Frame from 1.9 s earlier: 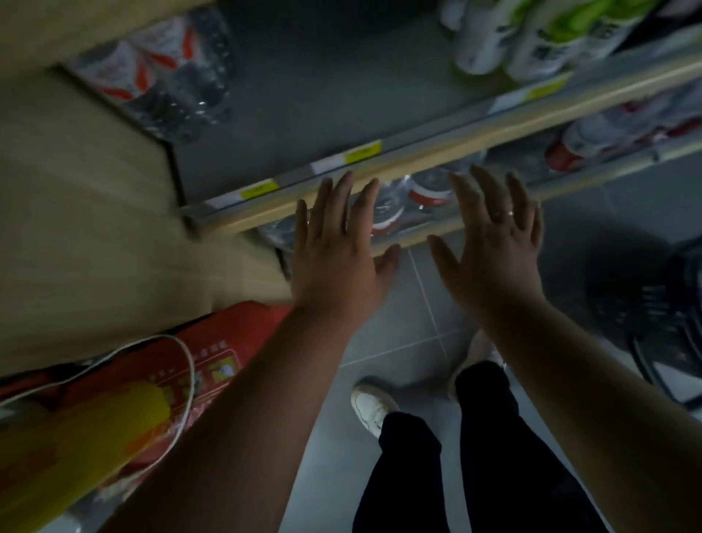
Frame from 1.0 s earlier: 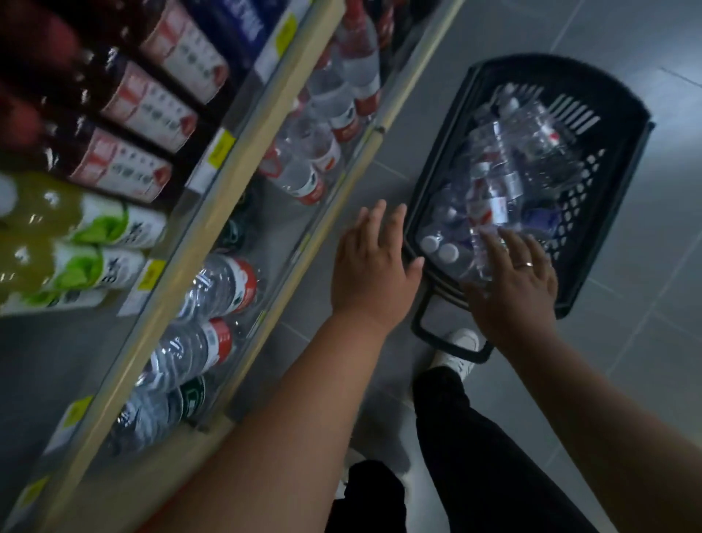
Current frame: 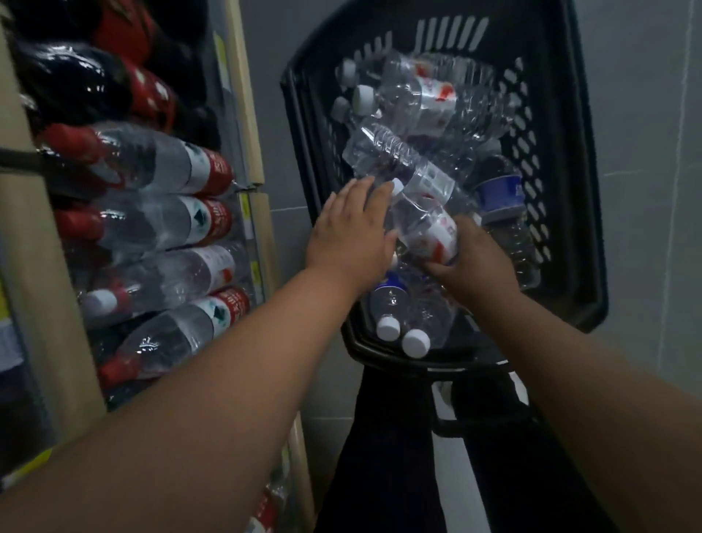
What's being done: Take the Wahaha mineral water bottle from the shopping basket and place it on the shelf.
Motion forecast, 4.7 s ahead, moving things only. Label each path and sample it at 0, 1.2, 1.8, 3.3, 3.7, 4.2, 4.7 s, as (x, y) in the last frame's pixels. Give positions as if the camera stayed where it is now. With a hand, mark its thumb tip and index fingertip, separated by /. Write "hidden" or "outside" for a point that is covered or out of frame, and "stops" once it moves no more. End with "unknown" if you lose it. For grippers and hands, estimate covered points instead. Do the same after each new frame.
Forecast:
Wahaha water bottle with red and white label: (428, 225) (535, 280) (483, 460) outside outside outside outside
Wahaha water bottle with red and white label: (406, 167) (433, 210) (392, 474) outside outside outside outside
left hand: (396, 219)/(388, 165) (467, 226)/(432, 217) (408, 491)/(402, 452) outside outside outside outside
right hand: (414, 259)/(448, 229) (516, 276)/(526, 257) (464, 504)/(452, 457) outside outside outside outside

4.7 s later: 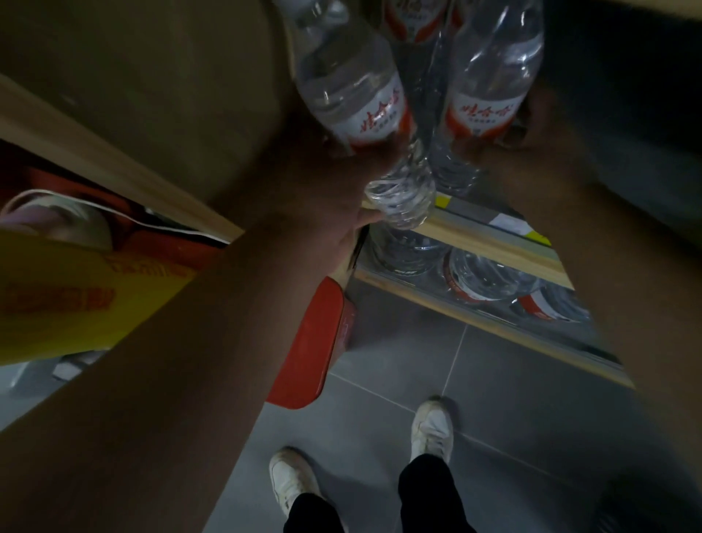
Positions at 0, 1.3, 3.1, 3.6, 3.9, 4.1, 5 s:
Wahaha water bottle with red and white label: (486, 99) (497, 102) (463, 67) (465, 53) (461, 45) (461, 38) (463, 27)
Wahaha water bottle with red and white label: (364, 115) (412, 100) hidden hidden hidden (386, 29) (384, 31)
Wahaha water bottle with red and white label: (489, 16) (489, 16) (489, 16) (489, 16) (489, 16) (489, 16) outside
left hand: (425, 134)/(371, 110) (438, 145)/(387, 103) unknown
right hand: (443, 138)/(482, 83) (453, 148)/(493, 95) (427, 134)/(464, 66) (431, 125)/(460, 64) (423, 115)/(460, 49) (422, 113)/(465, 44) (491, 28)/outside

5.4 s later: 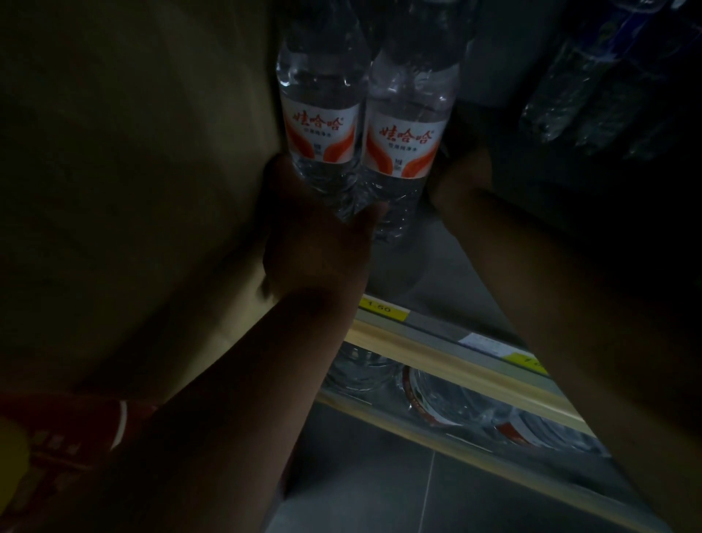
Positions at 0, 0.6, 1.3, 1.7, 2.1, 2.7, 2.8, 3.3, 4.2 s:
Wahaha water bottle with red and white label: (406, 132) (406, 132) (413, 122) (422, 105) (413, 131) stops
Wahaha water bottle with red and white label: (322, 124) (321, 127) (337, 107) (351, 95) (344, 115) stops

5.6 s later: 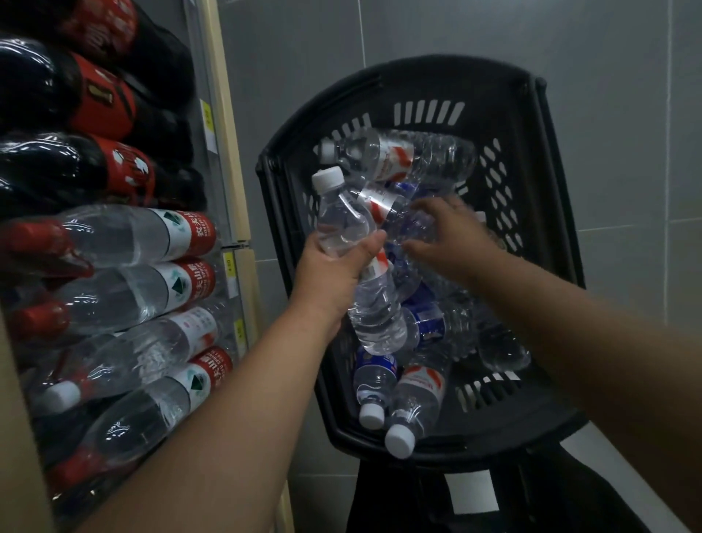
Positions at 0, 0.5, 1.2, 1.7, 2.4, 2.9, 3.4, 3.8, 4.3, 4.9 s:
Wahaha water bottle with red and white label: (392, 212) (408, 241) (450, 366) outside outside outside outside outside outside outside
Wahaha water bottle with red and white label: (360, 264) (359, 261) (389, 402) outside outside outside outside outside outside outside
left hand: (389, 236)/(362, 226) (379, 208)/(361, 224) (337, 355)/(380, 343) outside outside outside outside outside outside outside
right hand: (403, 244)/(411, 204) (402, 273)/(416, 249) (449, 422)/(435, 347) outside outside outside outside outside outside outside

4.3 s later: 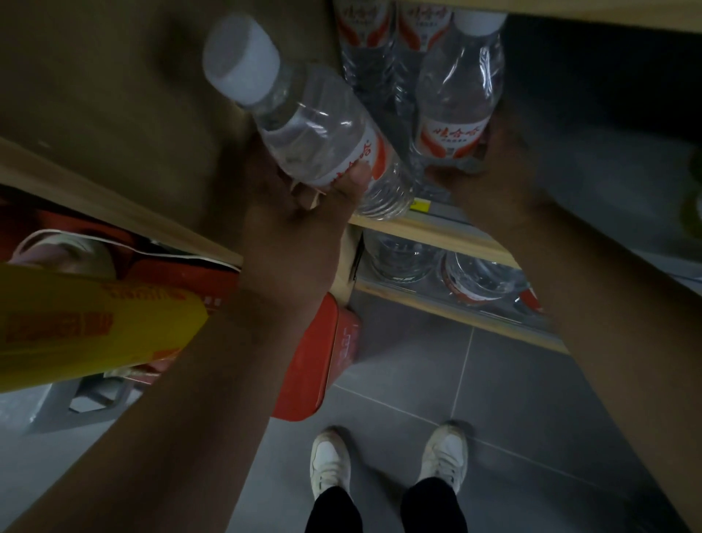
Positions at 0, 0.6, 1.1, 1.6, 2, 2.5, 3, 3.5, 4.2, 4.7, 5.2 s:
Wahaha water bottle with red and white label: (456, 115) (455, 116) (449, 114) (435, 107) (436, 87) (424, 70) (411, 67) (423, 72) (423, 72) hidden hidden
Wahaha water bottle with red and white label: (329, 137) (357, 111) (375, 102) (365, 101) (368, 82) (357, 69) (344, 64) (357, 69) (357, 69) hidden hidden
left hand: (364, 169)/(315, 125) (385, 146)/(319, 81) (394, 120)/(365, 78) (383, 154)/(340, 127) (370, 128)/(338, 108) (373, 125)/(353, 112) (374, 132)/(351, 111) (386, 203)/(376, 143) (564, 441)/(603, 362) outside outside
right hand: (421, 166)/(459, 102) (422, 171)/(457, 109) (420, 162)/(455, 108) (413, 155)/(449, 108) (415, 133)/(455, 92) (405, 116)/(438, 81) (399, 109)/(429, 73) (445, 185)/(474, 126) (617, 473)/outside outside outside

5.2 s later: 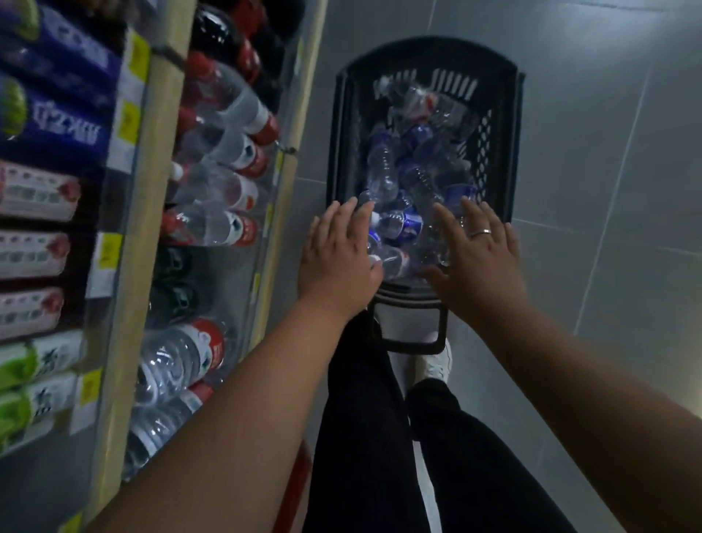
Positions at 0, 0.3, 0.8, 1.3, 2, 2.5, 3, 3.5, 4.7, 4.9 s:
Wahaha water bottle with red and white label: (395, 262) (395, 262) (398, 254) (402, 208) (412, 134) (385, 135) (385, 123) (338, 39) hidden hidden
Wahaha water bottle with red and white label: (426, 107) (426, 107) (426, 107) (426, 107) (426, 107) (412, 102) (445, 92) outside hidden hidden
left hand: (380, 256)/(365, 198) (394, 243)/(380, 200) (391, 271)/(387, 243) (402, 183)/(400, 177) (415, 114)/(409, 115) (391, 120)/(384, 114) (389, 97)/(388, 102) outside unknown
right hand: (427, 257)/(442, 195) (427, 238)/(446, 188) (413, 259)/(429, 218) (397, 242)/(412, 208) (413, 145)/(411, 150) (418, 128)/(428, 96) (427, 110)/(431, 106) outside unknown

